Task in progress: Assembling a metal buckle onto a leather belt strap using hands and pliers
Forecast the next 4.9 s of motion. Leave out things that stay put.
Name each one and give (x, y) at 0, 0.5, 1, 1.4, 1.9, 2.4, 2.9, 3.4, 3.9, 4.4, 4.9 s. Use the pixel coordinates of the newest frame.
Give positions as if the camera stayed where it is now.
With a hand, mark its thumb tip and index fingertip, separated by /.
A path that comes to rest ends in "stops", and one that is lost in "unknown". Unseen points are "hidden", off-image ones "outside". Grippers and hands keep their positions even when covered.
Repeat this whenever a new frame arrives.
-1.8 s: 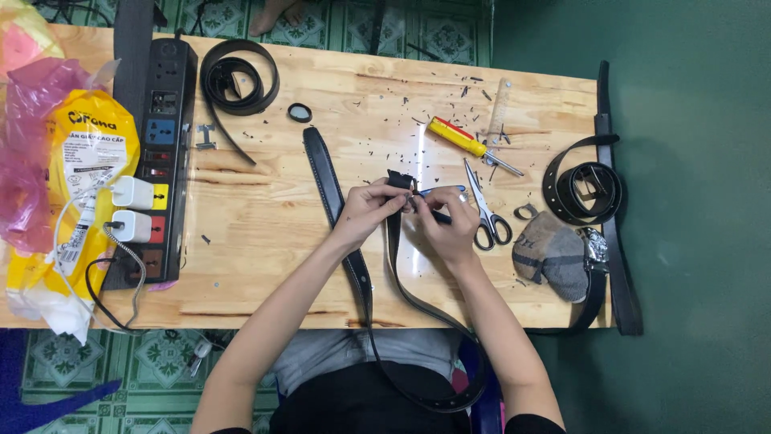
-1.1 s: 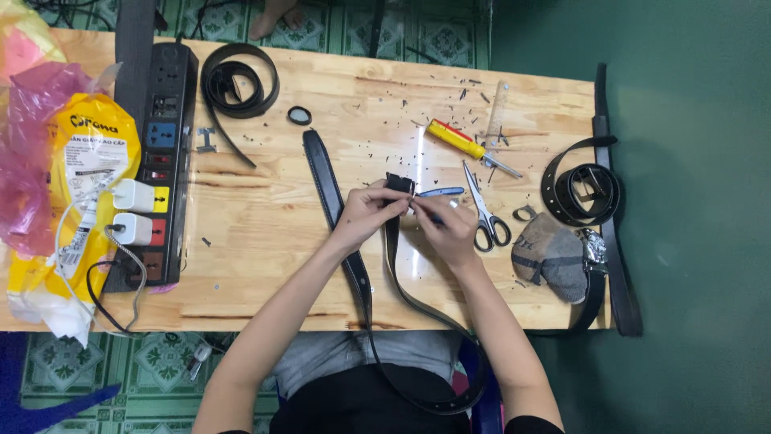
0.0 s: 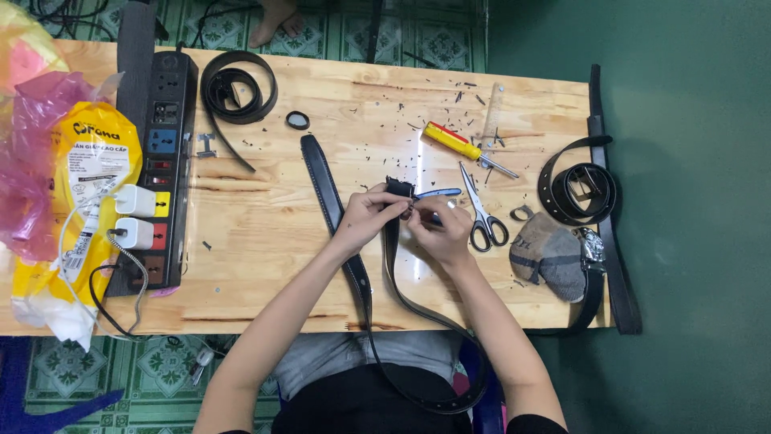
left hand: (402, 205)/(407, 197) (399, 212)/(403, 205) (404, 213)/(407, 206) (405, 212)/(409, 206) (407, 220)/(409, 209) (402, 207)/(408, 199) (396, 199)/(404, 193) (401, 200)/(405, 196) (400, 208)/(404, 198) (399, 195)/(404, 189) (401, 204)/(403, 191)
right hand: (413, 205)/(413, 208) (410, 208)/(412, 212) (412, 213)/(417, 217) (411, 211)/(414, 213) (408, 216)/(413, 217) (414, 208)/(417, 219) (399, 211)/(405, 207) (416, 200)/(411, 199) (414, 201)/(407, 199) (419, 197)/(427, 176) (409, 204)/(409, 200)

